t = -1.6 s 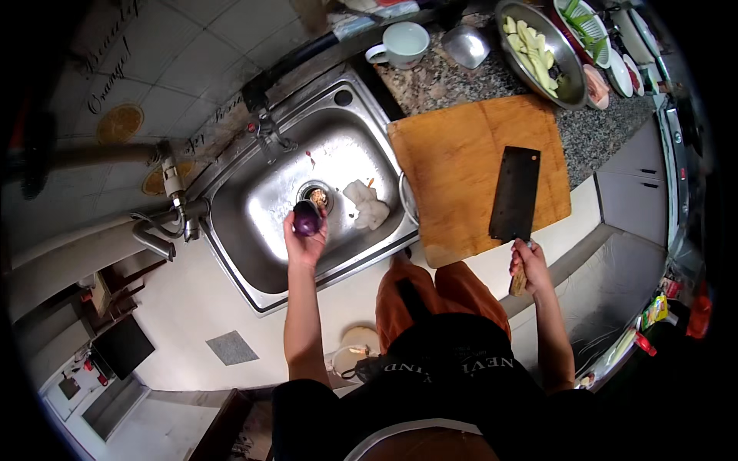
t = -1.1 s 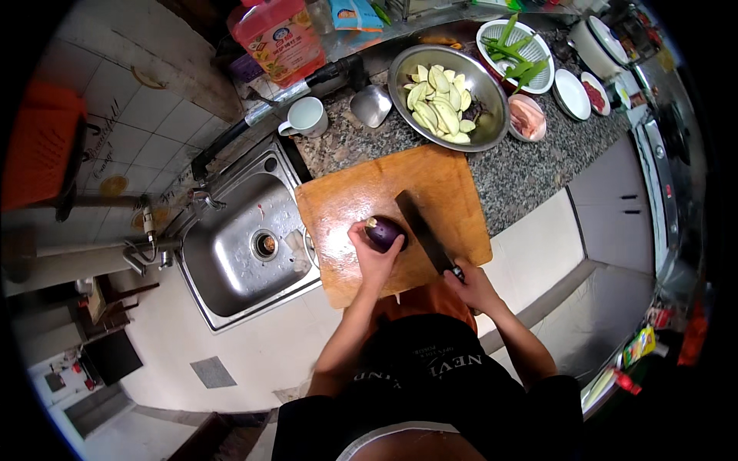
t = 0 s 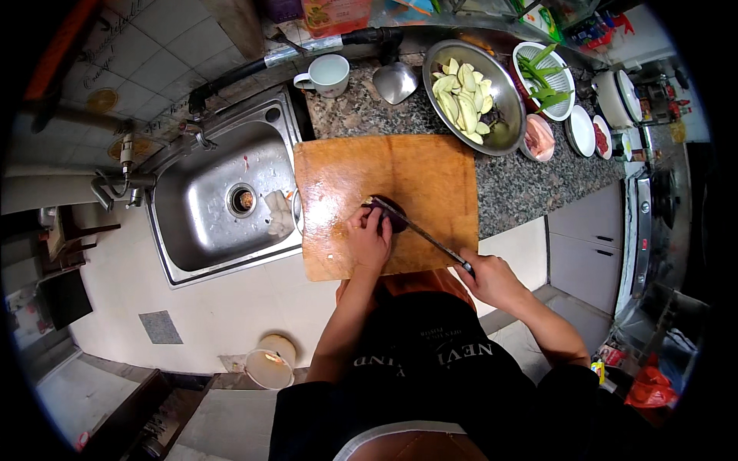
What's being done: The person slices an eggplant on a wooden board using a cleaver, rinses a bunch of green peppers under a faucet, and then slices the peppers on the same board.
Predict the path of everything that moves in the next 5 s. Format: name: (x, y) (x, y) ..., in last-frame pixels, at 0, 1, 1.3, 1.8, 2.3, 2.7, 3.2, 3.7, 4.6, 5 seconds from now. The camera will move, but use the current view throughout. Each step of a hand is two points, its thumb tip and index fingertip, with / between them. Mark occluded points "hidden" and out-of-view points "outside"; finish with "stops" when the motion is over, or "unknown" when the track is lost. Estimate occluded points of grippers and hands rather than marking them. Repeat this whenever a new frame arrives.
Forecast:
steel cleaver with wooden handle: (422, 233) (404, 217) (403, 219) (394, 198) (460, 200) (451, 207) (422, 241) (391, 246) (380, 235) (371, 242)
purple eggplant with stem end: (385, 214) (385, 216) (388, 218) (388, 225) (377, 225) (376, 226) (370, 231) (364, 229) (358, 239) (355, 243)
left hand: (384, 221)/(379, 210) (382, 222)/(376, 212) (391, 227)/(385, 216) (402, 234)/(376, 204) (388, 240)/(358, 208) (389, 243)/(356, 204) (374, 247)/(356, 228) (369, 241)/(350, 226) (365, 251)/(345, 234) (364, 252)/(344, 237)
right hand: (458, 269)/(464, 259) (442, 248)/(439, 234) (438, 246)/(436, 235) (422, 225)/(421, 216) (476, 243)/(477, 242) (465, 250)/(470, 249) (443, 269)/(447, 261) (431, 274)/(433, 269) (423, 265)/(424, 259) (413, 265)/(412, 261)

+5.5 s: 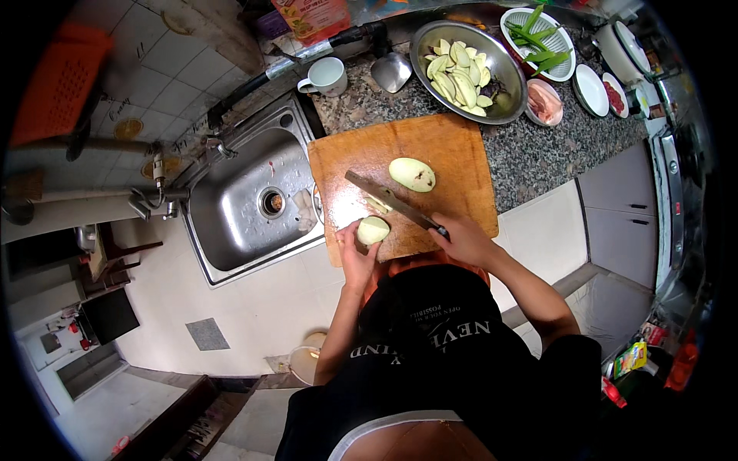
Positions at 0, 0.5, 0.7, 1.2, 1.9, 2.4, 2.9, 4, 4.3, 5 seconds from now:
steel cleaver with wooden handle: (395, 203) (473, 171) (474, 177) (444, 206) (417, 185) (461, 177) (440, 217) (468, 188) (461, 191) (444, 178)
eggplant half with pale flesh: (412, 174) (412, 174) (415, 177) (429, 195) (428, 198) (421, 209) (423, 215) (413, 216) stops
blemished eggplant trimmings: (378, 205) (378, 205) (378, 205) (378, 205) (378, 205) (378, 205) (378, 205) (385, 200) (397, 177) (409, 171)
left hand: (379, 243)/(360, 223) (392, 206)/(378, 172) (402, 186)/(404, 154) (422, 209)/(409, 201) (423, 215)/(409, 201) (421, 221)/(405, 202) (421, 226)/(411, 209) (373, 217)/(371, 186) (391, 189)/(382, 160) (420, 177)/(395, 155)
right hand: (432, 231)/(432, 221) (493, 217)/(497, 214) (492, 223)/(496, 218) (477, 243)/(479, 239) (456, 213)/(455, 206) (490, 218)/(492, 212) (475, 245)/(473, 239) (484, 218)/(481, 218) (478, 219)/(475, 220) (470, 209)/(469, 212)

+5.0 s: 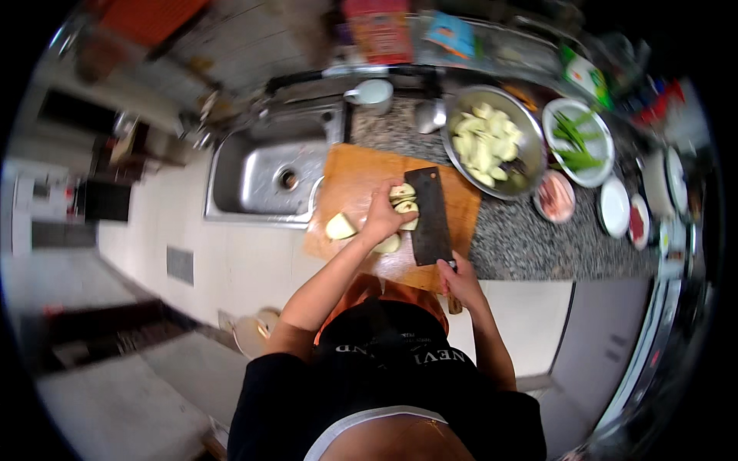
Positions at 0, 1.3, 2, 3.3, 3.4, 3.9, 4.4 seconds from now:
steel cleaver with wooden handle: (430, 224) (215, 286) (179, 199) (425, 238) (435, 233) (433, 227) (433, 227)
purple eggplant with stem end: (340, 227) (340, 227) (340, 227) (340, 227) (341, 229) (324, 212) (244, 187)
eggplant half with pale flesh: (389, 243) (389, 243) (389, 243) (389, 243) (389, 243) (387, 237) (243, 184)
blemished eggplant trimmings: (404, 203) (230, 279) (204, 199) hidden hidden hidden (237, 186)
left hand: (413, 214)/(401, 186) (219, 281)/(210, 274) (189, 196)/(187, 191) (311, 234)/(318, 213) (335, 244)/(346, 220) (330, 211)/(339, 210) (251, 174)/(262, 173)
right hand: (440, 261)/(439, 264) (236, 300)/(240, 298) (192, 212)/(197, 214) (416, 274)/(424, 272) (424, 272)/(432, 268) (395, 260)/(398, 236) (251, 195)/(251, 181)

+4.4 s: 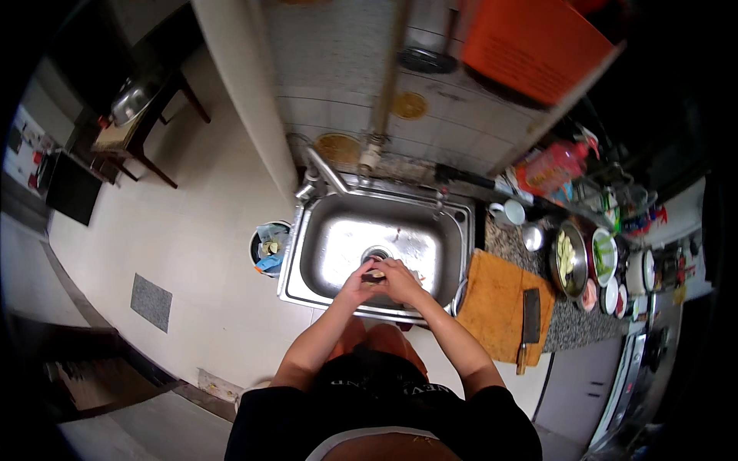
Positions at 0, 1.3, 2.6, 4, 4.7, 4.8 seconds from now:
steel cleaver with wooden handle: (530, 320) (530, 320) (530, 320) (535, 321) (538, 335) (538, 336)
purple eggplant with stem end: (372, 277) hidden (397, 273) (494, 298) stops
eggplant half with pale flesh: (378, 274) hidden hidden (508, 324) stops
steel faucet lever: (306, 191) (306, 191) (311, 196) (327, 195) stops
left hand: (369, 259)/(379, 260) (357, 243)/(357, 239) (306, 185)/(311, 187) (489, 331)/(495, 317) (500, 335)/(502, 326) (500, 335)/(502, 326)
right hand: (374, 285)/(374, 269) (364, 242)/(356, 244) (390, 281)/(401, 265) (519, 350)/(531, 335) (539, 357)/(536, 344) (539, 358)/(536, 345)

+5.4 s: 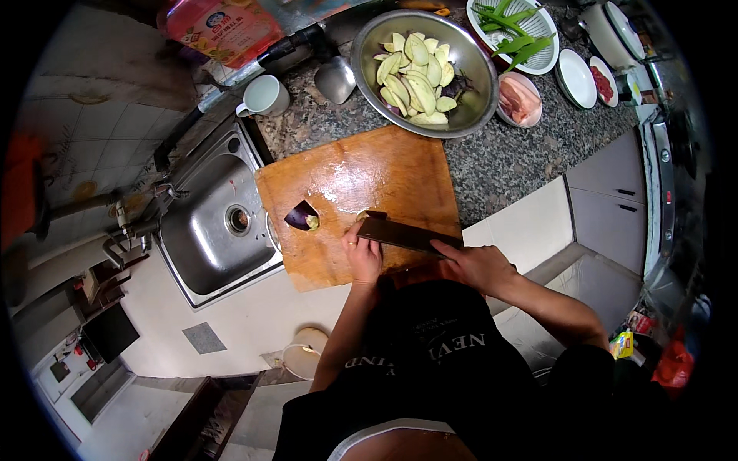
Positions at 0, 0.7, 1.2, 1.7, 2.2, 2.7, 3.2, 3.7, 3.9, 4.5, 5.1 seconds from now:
steel cleaver with wooden handle: (415, 239) (408, 238) (387, 230) (376, 226) (383, 230) (386, 236) (384, 245) (404, 250) (402, 251) (392, 250) (388, 249)
right hand: (449, 267)/(437, 241) (443, 266)/(430, 238) (426, 256)/(412, 231) (418, 251)/(404, 227) (422, 255)/(408, 229) (425, 260)/(410, 235) (425, 266)/(410, 240) (447, 275)/(435, 249) (444, 277)/(433, 250) (432, 271)/(418, 248) (433, 273)/(422, 249)

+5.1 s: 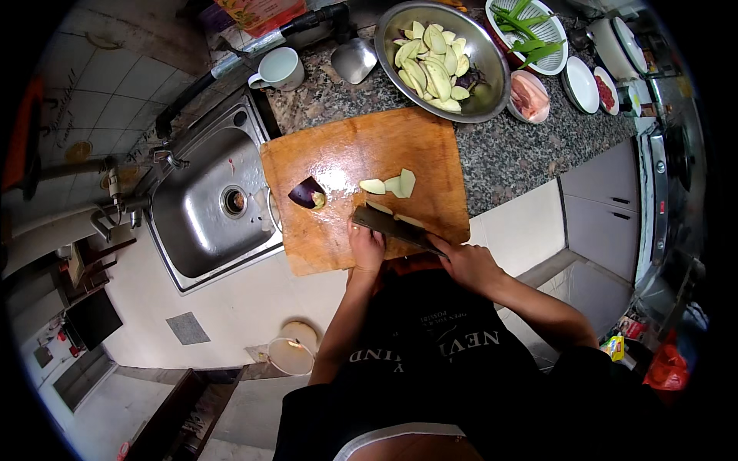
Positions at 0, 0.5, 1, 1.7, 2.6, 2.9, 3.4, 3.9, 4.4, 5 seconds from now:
steel cleaver with wooden handle: (399, 229) (391, 228) (386, 218) (391, 222) (403, 225) (402, 225) (403, 206) (393, 220) (408, 234) (378, 218)
right hand: (441, 258)/(430, 234) (437, 255)/(426, 233) (428, 243)/(418, 225) (428, 244)/(420, 228) (434, 248)/(429, 237) (434, 248)/(432, 240) (438, 236)/(435, 225) (426, 247)/(423, 238) (444, 258)/(440, 249) (413, 242)/(411, 234)

